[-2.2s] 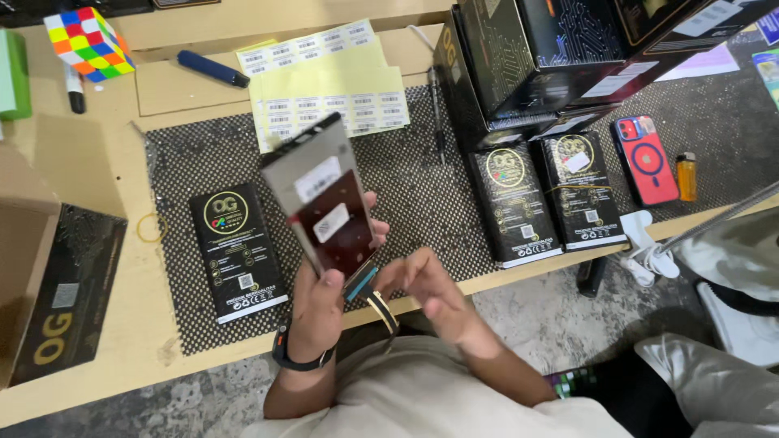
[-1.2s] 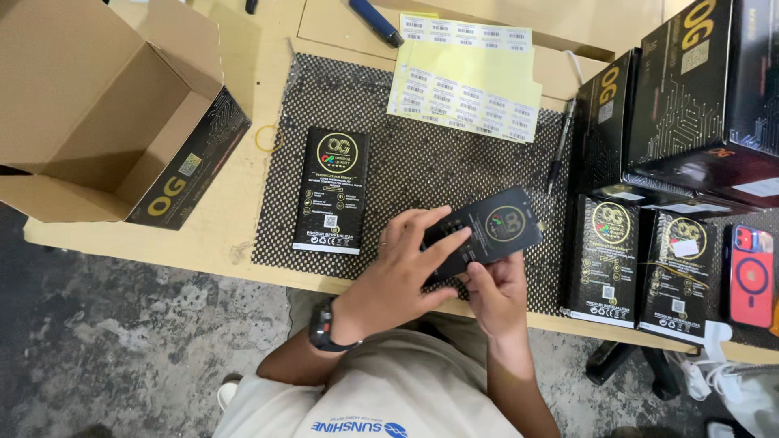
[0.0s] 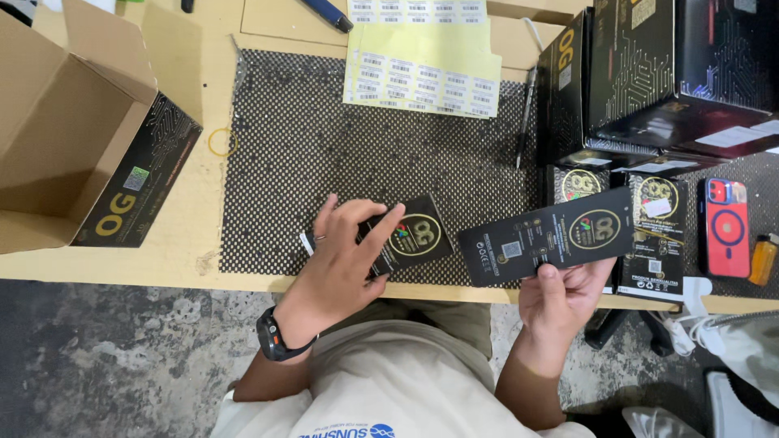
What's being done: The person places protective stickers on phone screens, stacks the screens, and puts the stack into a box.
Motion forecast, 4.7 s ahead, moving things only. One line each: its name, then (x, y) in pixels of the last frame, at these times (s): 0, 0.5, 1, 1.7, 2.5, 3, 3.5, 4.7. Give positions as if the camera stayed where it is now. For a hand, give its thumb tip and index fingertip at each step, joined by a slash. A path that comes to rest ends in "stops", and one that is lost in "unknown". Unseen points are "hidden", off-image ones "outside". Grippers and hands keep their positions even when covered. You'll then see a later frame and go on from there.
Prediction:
phone screen with black OG film: (548, 236) (545, 214) (530, 227) hidden hidden hidden hidden hidden
black OG screen sleeve: (392, 238) (436, 229) (445, 234) (593, 219) (607, 215) (578, 231) hidden hidden
stack of sleeved screens: (577, 192) (577, 192) (577, 192) (577, 192) (643, 207) (610, 226) (439, 181) (427, 204)
left hand: (385, 281)/(402, 216) (420, 256)/(458, 217) (430, 260)/(467, 225) (574, 297)/(578, 220) (578, 271)/(597, 213) (548, 271)/(539, 204) (404, 241)/(372, 173) (401, 261)/(370, 192)
right hand: (555, 269)/(620, 232) (542, 250)/(601, 222) (518, 270)/(528, 235) (599, 282)/(630, 245) (585, 267)/(617, 240) (565, 289)/(607, 246) (416, 238)/(464, 172) (446, 285)/(486, 238)

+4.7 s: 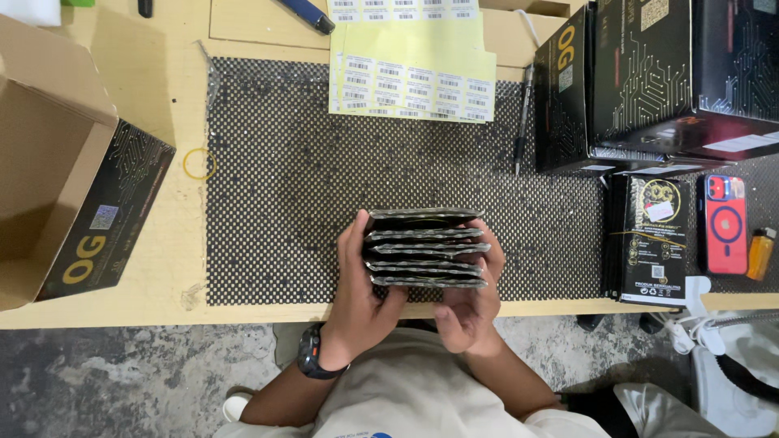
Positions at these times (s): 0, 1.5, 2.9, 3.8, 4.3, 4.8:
stack of sleeved screens: (426, 248) (438, 269) (434, 262) (402, 248) (397, 263) (431, 252)
yellow rubber band: (200, 163) (200, 163) hidden (391, 257) (368, 267) (408, 219)
left hand: (397, 288)/(361, 219) (394, 289)/(388, 247) (398, 287)/(385, 243) (405, 284)/(380, 233) (398, 294)/(373, 269) (407, 285)/(343, 232)
right hand: (446, 316)/(487, 270) (471, 310)/(436, 244) (278, 113)/(253, 71) (391, 295)/(400, 241) (366, 317)/(374, 234) (455, 295)/(470, 223)

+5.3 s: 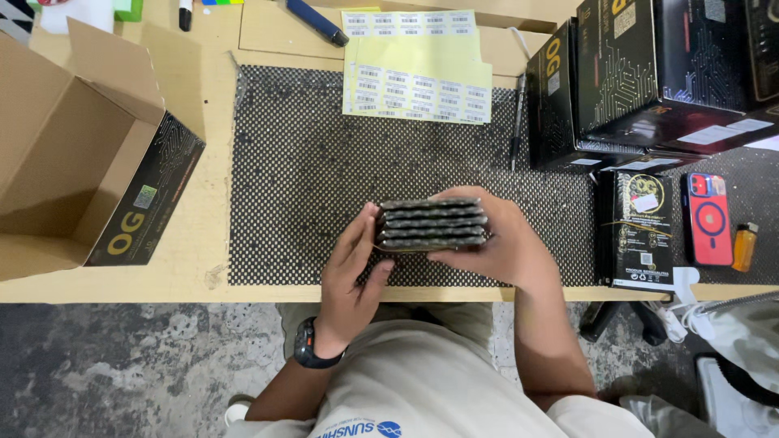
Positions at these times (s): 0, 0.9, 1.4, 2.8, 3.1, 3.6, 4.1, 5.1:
stack of sleeved screens: (432, 225) (418, 223) (402, 219) (649, 227) (673, 251) (525, 243) (420, 235) (433, 237)
banded stack of sleeved screens with white label: (639, 231) (639, 231) (639, 231) hidden (643, 231) (514, 188) (415, 189) (422, 193)
left hand: (390, 265)/(375, 222) (392, 263)/(363, 208) (389, 248)/(388, 209) (641, 279)/(608, 220) (650, 291)/(631, 227) (480, 295)/(484, 225) (380, 265)/(355, 197) (348, 271)/(331, 210)
right hand: (429, 258)/(434, 199) (427, 267)/(451, 209) (418, 250)/(440, 204) (661, 242)/(671, 221) (674, 254)/(685, 240) (494, 281)/(515, 250) (413, 268)/(432, 225) (421, 275)/(417, 220)

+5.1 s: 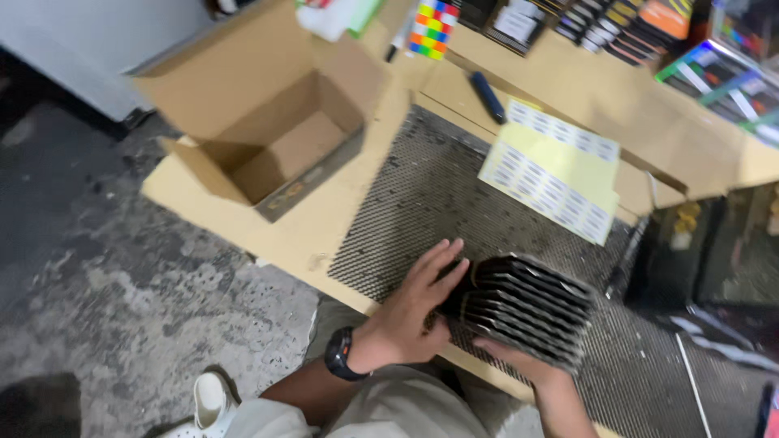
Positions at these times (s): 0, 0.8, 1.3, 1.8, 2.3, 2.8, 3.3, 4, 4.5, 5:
stack of sleeved screens: (521, 326) (628, 337) outside (654, 389) (612, 375) (619, 412) (540, 345) (542, 333) (527, 345) hidden
banded stack of sleeved screens with white label: (533, 283) (631, 289) outside (697, 329) (647, 334) (655, 374) (569, 308) (557, 300) (545, 311) hidden
yellow rubber band: hidden (617, 311) outside outside outside outside (566, 360) (528, 324) (504, 327) hidden
black OG cardboard box: (278, 140) (350, 146) (557, 303) (543, 288) (595, 323) (625, 368) (546, 327) (529, 312) (517, 315) (518, 317)
left hand: (448, 318)/(467, 261) (323, 221)/(329, 208) (519, 340)/(535, 333) (517, 307)/(506, 238) (562, 333)/(571, 263) (625, 392)/(647, 322) (525, 327)/(534, 281) (492, 334)/(503, 290) (494, 340)/(504, 313) (492, 346)/(489, 299)
right hand: (475, 351)/(497, 300) (604, 326)/(606, 303) outside (609, 395)/(617, 335) (599, 419)/(688, 352) outside/(673, 374) (513, 370)/(585, 319) (531, 375)/(562, 332) (593, 361)/(614, 333) (563, 370)/(585, 357)

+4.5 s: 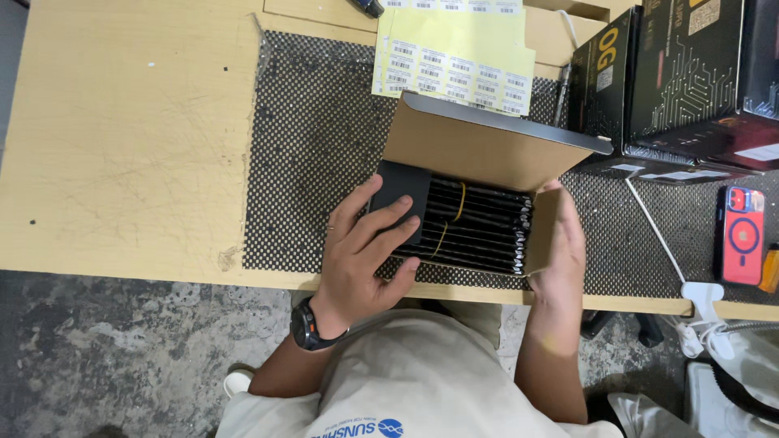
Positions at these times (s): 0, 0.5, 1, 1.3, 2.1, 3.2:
black OG cardboard box: (460, 217) (459, 220) (455, 222) (454, 219) (447, 217) outside
left hand: (421, 264)/(422, 232) (412, 276)/(400, 226) (388, 263)/(391, 235) (380, 260)/(391, 234) (394, 259)/(365, 211) (731, 136)/outside
right hand: (539, 232)/(552, 195) (503, 260)/(521, 238) (503, 290)/(510, 253) (508, 288)/(503, 262) (463, 280)/(513, 207) (742, 147)/outside

